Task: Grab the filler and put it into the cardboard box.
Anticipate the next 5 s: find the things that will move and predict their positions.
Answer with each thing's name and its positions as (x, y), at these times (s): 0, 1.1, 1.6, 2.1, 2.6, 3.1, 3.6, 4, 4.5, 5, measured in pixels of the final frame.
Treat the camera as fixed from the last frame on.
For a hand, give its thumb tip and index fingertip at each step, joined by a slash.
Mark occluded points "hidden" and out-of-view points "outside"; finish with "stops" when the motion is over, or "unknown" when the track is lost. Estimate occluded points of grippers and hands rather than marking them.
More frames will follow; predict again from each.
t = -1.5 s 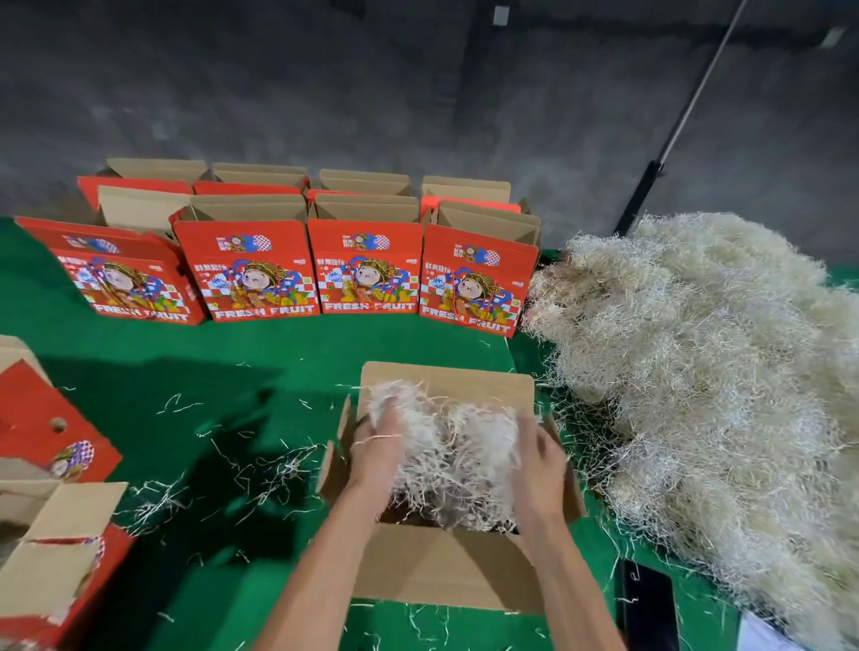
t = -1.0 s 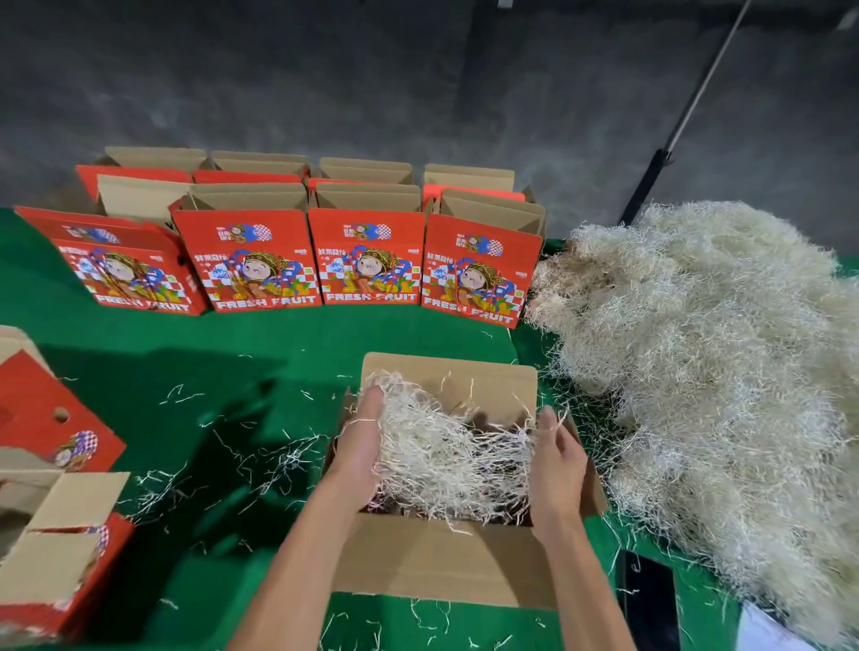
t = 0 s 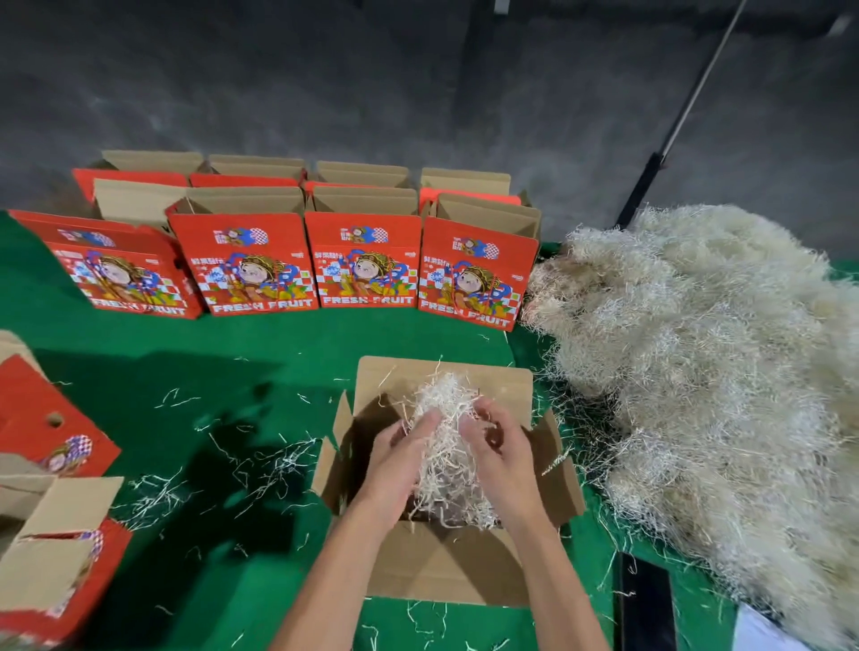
bunch of shredded paper filler: (447, 451) (445, 442) (461, 450) (462, 412) (447, 443) (454, 436) (453, 456) (441, 460) (457, 457) (434, 479)
left hand: (441, 408)/(406, 414) (421, 382)/(417, 391) (387, 385)/(398, 388) (451, 450)/(476, 478) (429, 422)/(421, 417) (423, 397)/(432, 409) (397, 407)/(392, 427) (405, 404)/(396, 409) (398, 385)/(410, 399) (403, 421)/(391, 419)
right hand: (462, 418)/(467, 400) (435, 418)/(445, 402) (546, 394)/(528, 394) (489, 349)/(458, 346) (460, 427)/(454, 408) (473, 396)/(482, 402) (516, 399)/(519, 449) (481, 403)/(480, 448) (530, 406)/(523, 396) (461, 461)/(444, 439)

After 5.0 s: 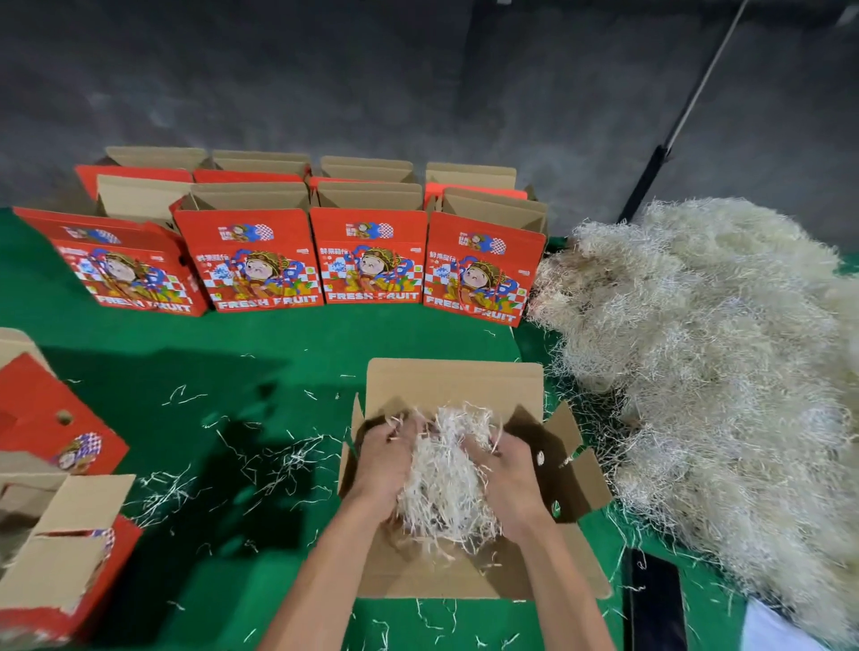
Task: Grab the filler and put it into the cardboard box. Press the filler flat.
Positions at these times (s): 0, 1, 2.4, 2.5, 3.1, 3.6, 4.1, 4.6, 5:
bunch of shredded paper filler: (446, 477) (472, 488) (446, 498) (444, 483) (445, 497) (452, 509) (447, 505) stops
left hand: (413, 418)/(401, 416) (459, 462)/(471, 468) (407, 493)/(414, 481) (401, 503)/(409, 485) (383, 522)/(394, 498) (423, 506)/(446, 486) (411, 494)/(421, 494) (396, 502)/(408, 491) (394, 526)/(392, 517)
right hand: (473, 458)/(455, 436) (498, 470)/(485, 472) (467, 496)/(464, 494) (437, 528)/(430, 518) (487, 526)/(488, 518) (470, 502)/(464, 489) (474, 512)/(460, 498) (490, 510)/(496, 504) (487, 545)/(484, 528)

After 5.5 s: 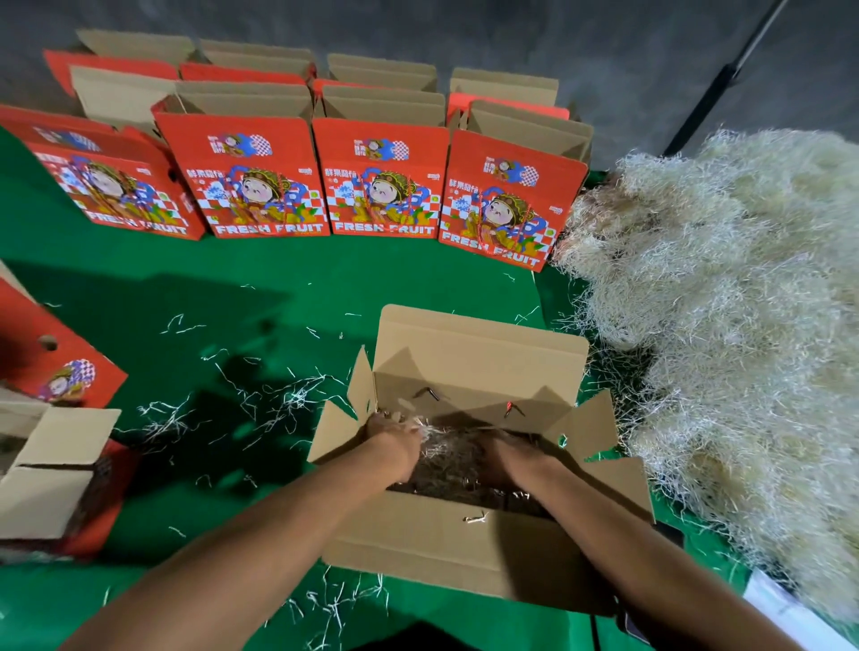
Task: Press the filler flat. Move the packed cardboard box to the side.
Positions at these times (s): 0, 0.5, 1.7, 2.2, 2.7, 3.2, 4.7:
red cardboard fruit box: (476, 454) (476, 436) (414, 405) (333, 355) (210, 350) (137, 351) (117, 329)
bunch of shredded paper filler: (452, 460) (527, 475) (527, 475) (527, 475) (527, 475) (527, 475) hidden
left hand: (392, 467)/(409, 431) (499, 403)/(506, 398) (490, 455)/(461, 440) (307, 408)/(335, 381) (134, 382)/(172, 378) (129, 378)/(104, 391) (444, 190)/(446, 191)
right hand: (481, 460)/(476, 446) (541, 405)/(531, 403) (527, 376)/(522, 394) (420, 324)/(416, 340) (271, 311)/(270, 333) (189, 326)/(182, 339) (449, 172)/(441, 194)

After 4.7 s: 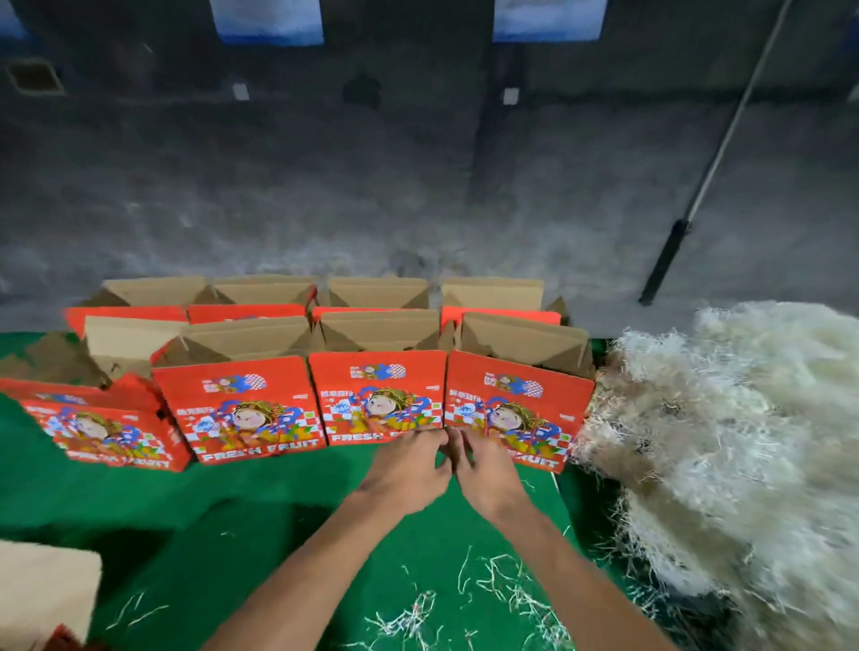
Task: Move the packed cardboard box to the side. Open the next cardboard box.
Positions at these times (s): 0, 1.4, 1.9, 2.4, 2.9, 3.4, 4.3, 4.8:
red cardboard fruit box: (517, 396) (488, 528) outside outside outside stops
bunch of shredded paper filler: hidden hidden hidden hidden hidden hidden (707, 474) (669, 421)
left hand: (449, 453)/(451, 450) (511, 580)/(518, 559) outside outside outside (775, 553)/(761, 500) (669, 494)/(650, 476) (596, 464)/(565, 463)
right hand: (452, 432)/(446, 452) (546, 601)/(541, 590) outside outside outside (762, 511)/(765, 465) (731, 444)/(718, 426) (663, 352)/(675, 349)

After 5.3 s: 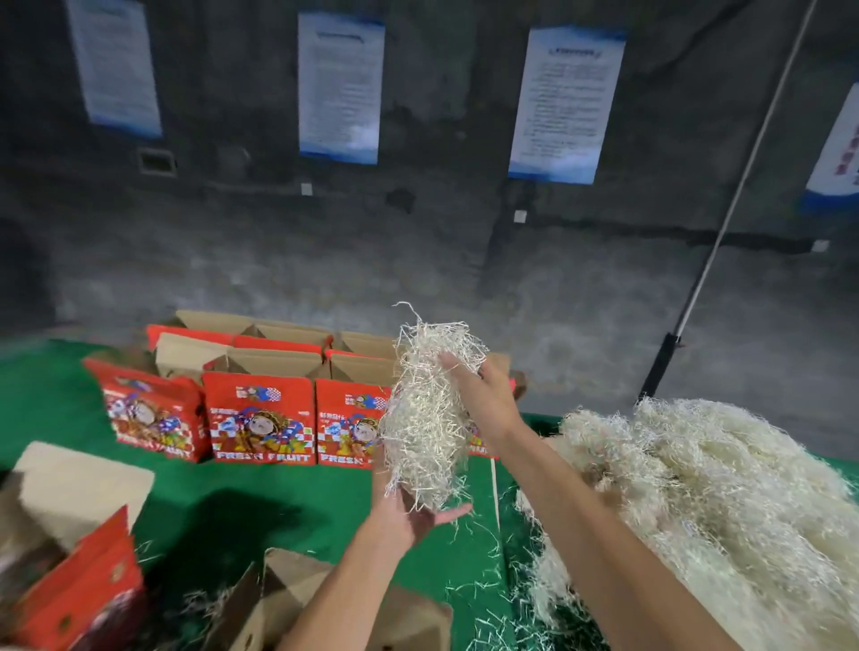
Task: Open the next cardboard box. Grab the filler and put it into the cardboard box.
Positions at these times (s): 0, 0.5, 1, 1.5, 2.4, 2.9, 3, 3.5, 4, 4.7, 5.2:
bunch of shredded paper filler: (429, 413) (390, 493) (359, 623) outside outside (324, 637) outside outside outside outside outside
left hand: (427, 468)/(427, 485) (384, 490)/(377, 480) (350, 628)/(364, 626) outside outside/(316, 624) (290, 601)/(285, 621) (246, 599)/(245, 624) (264, 604)/(266, 632) outside/(308, 643) (268, 644)/(265, 638) outside
right hand: (444, 353)/(457, 368) (431, 487)/(421, 480) outside/(389, 642) outside outside/(382, 615) (349, 607)/(339, 625) (411, 616)/outside (410, 619)/outside outside/(371, 646) outside/(382, 644) outside

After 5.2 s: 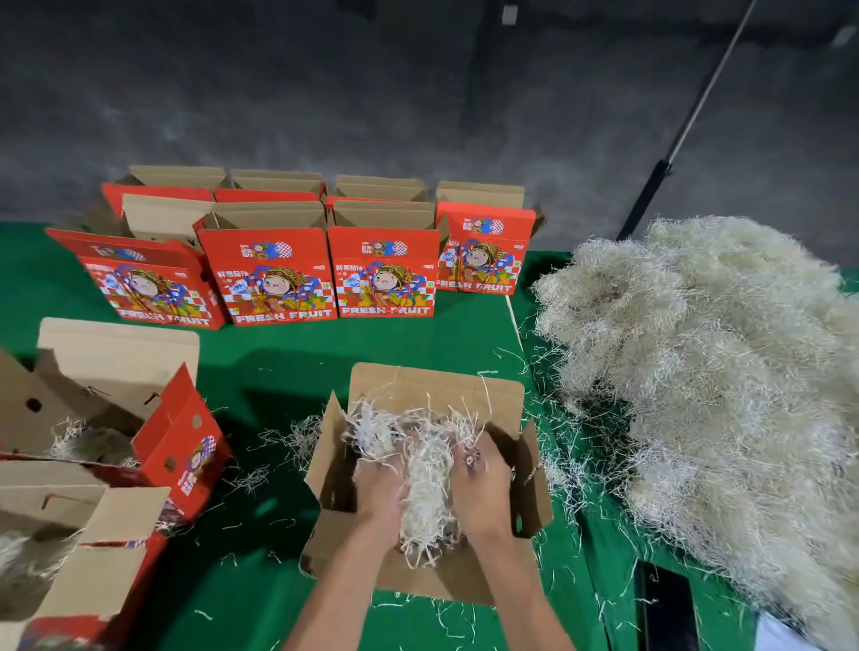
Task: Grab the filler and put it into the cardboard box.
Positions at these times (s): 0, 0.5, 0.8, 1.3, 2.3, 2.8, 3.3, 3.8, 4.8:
bunch of shredded paper filler: (421, 463) (416, 435) (415, 468) (387, 420) (393, 434) (411, 434) (414, 417) (431, 422) (405, 429)
left hand: (395, 461)/(403, 462) (412, 457)/(422, 450) (375, 427)/(383, 446) (392, 441)/(415, 448) (382, 441)/(402, 449) (362, 437)/(391, 433) (387, 417)/(401, 423) (339, 403)/(361, 415) (367, 356)/(370, 381)
right hand: (458, 452)/(461, 447) (419, 448)/(433, 419) (452, 425)/(461, 429) (394, 441)/(421, 415) (402, 408)/(421, 431) (432, 378)/(437, 396) (442, 400)/(425, 411) (514, 397)/(521, 378) (503, 402)/(490, 402)

